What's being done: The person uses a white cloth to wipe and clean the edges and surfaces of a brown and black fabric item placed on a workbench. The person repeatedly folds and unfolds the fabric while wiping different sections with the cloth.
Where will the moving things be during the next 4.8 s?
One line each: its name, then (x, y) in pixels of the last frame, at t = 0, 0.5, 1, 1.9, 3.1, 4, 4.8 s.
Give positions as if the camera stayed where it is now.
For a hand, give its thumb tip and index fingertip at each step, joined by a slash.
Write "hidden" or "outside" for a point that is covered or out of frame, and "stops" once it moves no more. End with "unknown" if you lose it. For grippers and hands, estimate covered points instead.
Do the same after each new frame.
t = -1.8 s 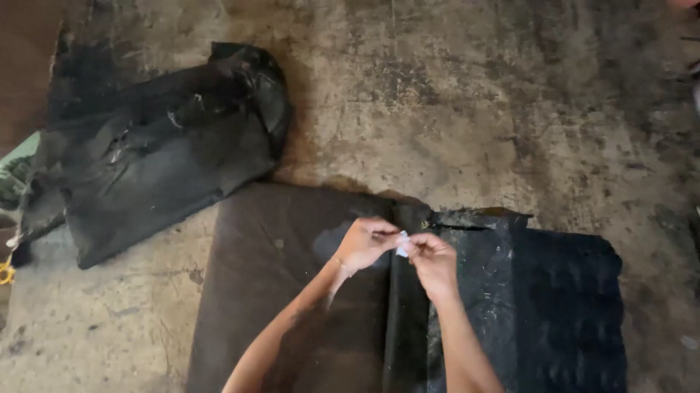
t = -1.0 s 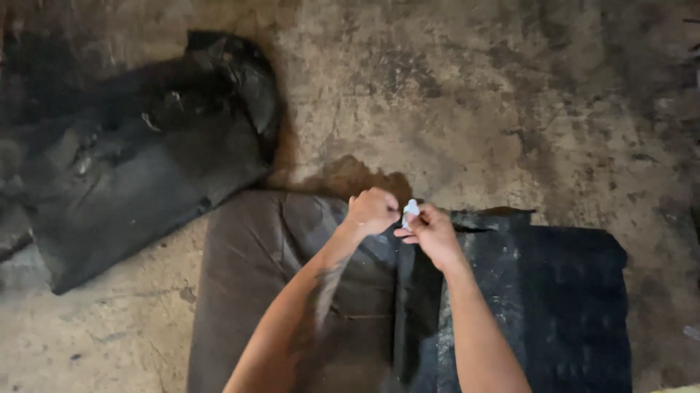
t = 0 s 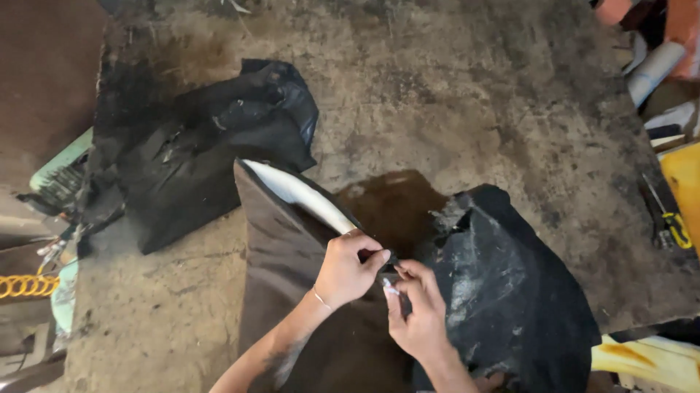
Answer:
small white cloth: (389, 287) (388, 293) (410, 264) (410, 259) (403, 271) (414, 261) (399, 269)
brown and black fabric cover with white flap: (394, 306) (388, 321) (394, 317) (402, 315) (402, 322) (404, 314) (405, 317)
left hand: (384, 251)/(380, 256) (377, 265)/(379, 271) (383, 250)/(370, 263) (395, 249)/(396, 253) (386, 254)/(387, 258) (395, 261)/(400, 247) (395, 261)/(395, 258)
right hand: (391, 291)/(396, 289) (386, 293)/(390, 295) (405, 268)/(406, 268) (409, 261)/(411, 266) (404, 273)/(407, 281) (418, 268)/(415, 265) (401, 276)/(412, 253)

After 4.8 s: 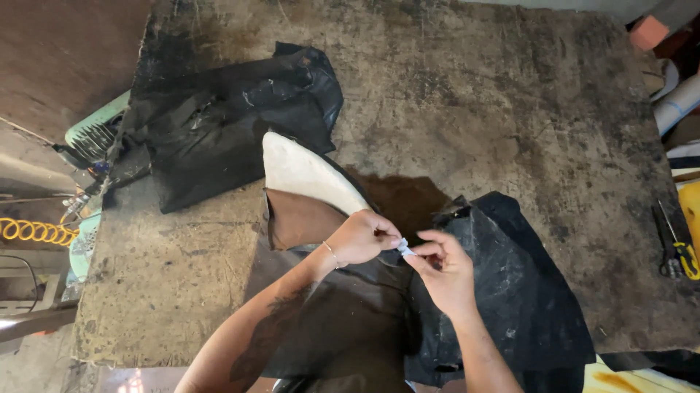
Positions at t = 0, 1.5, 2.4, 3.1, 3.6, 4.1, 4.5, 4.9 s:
small white cloth: (405, 249) (399, 274) (382, 263) (399, 267) (411, 279) stops
brown and black fabric cover with white flap: (405, 297) (394, 302) (374, 309) stops
left hand: (401, 241)/(402, 239) (384, 248)/(377, 237) (368, 281)/(357, 265) (387, 288)/(378, 287) (389, 304)/(394, 298) (392, 301)/(390, 302) (395, 300)/(390, 298) (386, 291)/(381, 294)
right hand: (406, 256)/(419, 235) (397, 275)/(398, 273) (381, 263)/(378, 266) (392, 274)/(388, 276) (408, 285)/(411, 289) (406, 289)/(409, 293) (405, 291)/(406, 293) (401, 287)/(403, 290)

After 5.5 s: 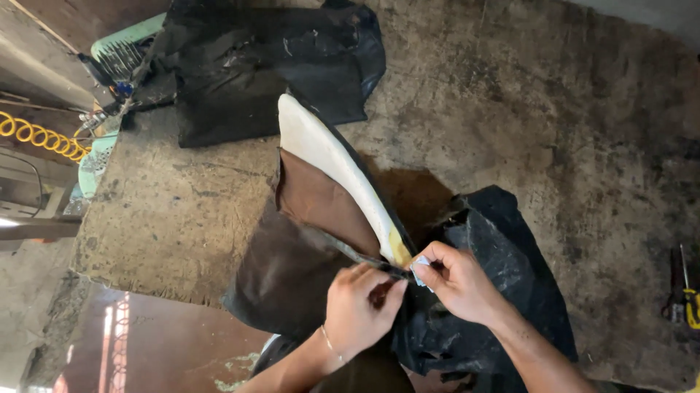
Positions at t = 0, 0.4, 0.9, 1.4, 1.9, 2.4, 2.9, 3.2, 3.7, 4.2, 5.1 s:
small white cloth: (422, 270) (420, 270) (423, 266) (420, 268) (421, 276) (418, 275) (408, 288) (410, 273) (403, 283) (484, 257) (400, 246)
brown and black fabric cover with white flap: (388, 289) (389, 290) (387, 290) (385, 291) (388, 295) (387, 296) (391, 294) (393, 294) (391, 296) (398, 274) (395, 284)
left hand: (403, 280)/(386, 294) (397, 276)/(401, 280) (396, 273)/(406, 280) (393, 277)/(408, 280) (390, 291)/(404, 290) (394, 290)/(402, 291) (378, 285)/(392, 291) (390, 292)/(392, 291) (388, 282)/(396, 287) (373, 224)/(371, 226) (393, 247)/(391, 249)
right hand: (415, 266)/(420, 274) (415, 269)/(412, 272) (417, 269)/(424, 276) (415, 270)/(422, 279) (417, 279)/(419, 286) (413, 278)/(415, 285) (407, 291)/(414, 296) (407, 278)/(416, 286) (403, 287)/(411, 292) (479, 252)/(479, 256) (399, 248)/(400, 242)

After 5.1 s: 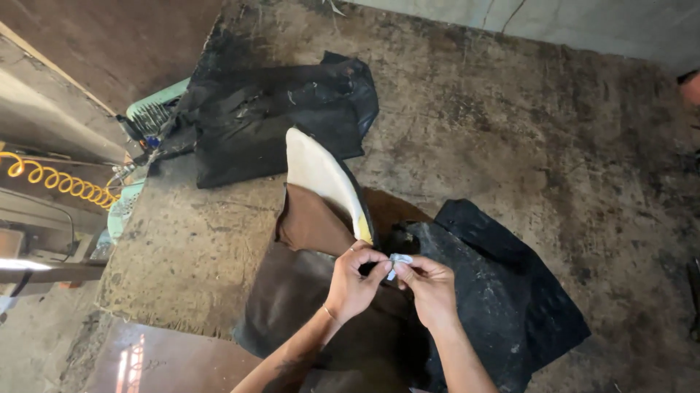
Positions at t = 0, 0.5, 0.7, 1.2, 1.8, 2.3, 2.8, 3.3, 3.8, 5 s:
small white cloth: (398, 264) (383, 257) (378, 256) (397, 273) (401, 286) (363, 238) (380, 193) (446, 166) (508, 267) (470, 320)
brown and black fabric cover with white flap: (394, 300) (375, 301) (369, 307) (376, 298) (372, 297) (359, 296) (362, 274) (378, 255) (387, 228) (397, 257)
left hand: (389, 263)/(387, 265) (363, 281)/(369, 284) (356, 290)/(363, 292) (355, 239)/(351, 237) (349, 256)/(349, 260) (368, 271)/(372, 271) (333, 297)/(323, 273) (262, 276)/(259, 283) (382, 212)/(372, 187) (417, 385)/(424, 357)
right hand: (396, 266)/(397, 260) (377, 258)/(360, 252) (377, 254)/(384, 257) (389, 274)/(401, 279) (395, 288)/(393, 283) (361, 240)/(350, 242) (379, 196)/(383, 197) (444, 173)/(448, 176) (502, 270)/(514, 282) (466, 315)/(470, 325)

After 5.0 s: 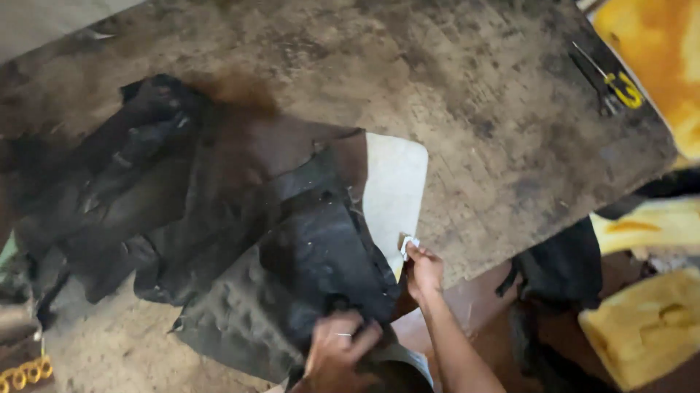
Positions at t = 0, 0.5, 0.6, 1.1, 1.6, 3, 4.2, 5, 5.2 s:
small white cloth: (409, 246) (409, 259) (411, 260) (414, 262) (393, 300) (390, 297) (375, 298) (367, 298) (375, 296)
brown and black fabric cover with white flap: (301, 251) (278, 216) (285, 202) (273, 209) stops
left hand: (368, 361)/(363, 330) (115, 159)/(97, 142) (168, 112)/(152, 41) (390, 303)/(391, 295) (390, 297)/(390, 295) (372, 296)/(378, 279) (351, 295)/(354, 281) (341, 292)/(340, 281) (332, 291)/(334, 283)
right hand: (404, 244)/(411, 251) (407, 258)/(405, 254) (408, 261)/(406, 258) (412, 259)/(416, 267) (391, 301)/(399, 297) (388, 297)/(391, 302) (371, 295)/(373, 299) (364, 300)/(367, 304) (370, 297)/(372, 302)

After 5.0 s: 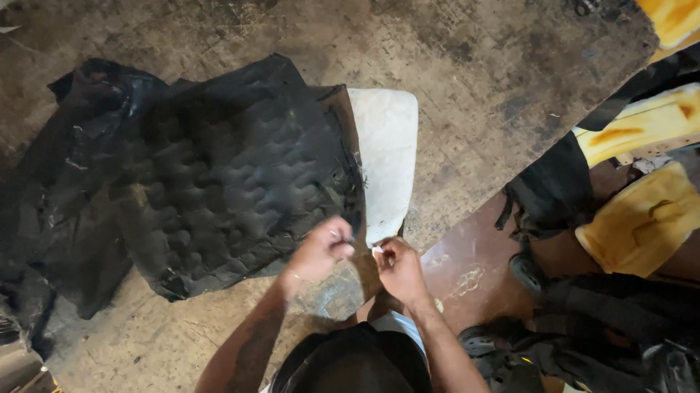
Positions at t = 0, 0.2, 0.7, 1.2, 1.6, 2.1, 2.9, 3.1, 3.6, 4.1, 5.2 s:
small white cloth: (377, 250) (385, 246) (373, 252) (373, 257) (377, 245) (378, 244) (372, 246) (365, 257) (365, 251) (410, 247) (418, 244)
brown and black fabric cover with white flap: (257, 180) (262, 179) (260, 180) (258, 180) (259, 178) (259, 178) (257, 177) (251, 179) (252, 181) (274, 185) (295, 154)
left hand: (349, 249)/(346, 237) (341, 249)/(340, 241) (338, 244)/(342, 243) (368, 255)/(368, 254) (358, 252)/(361, 245) (350, 252)/(357, 245) (339, 256)/(346, 248) (325, 251)/(332, 240) (329, 264)/(336, 255) (204, 273)/(173, 279) (403, 246)/(398, 234)
right hand: (375, 253)/(378, 255) (380, 249)/(384, 253) (371, 255)/(375, 254) (366, 263)/(371, 259) (376, 244)/(377, 250) (372, 245)/(374, 248) (366, 247)/(369, 249) (364, 254)/(369, 254) (361, 252)/(365, 255) (405, 248)/(416, 255) (412, 242)/(418, 248)

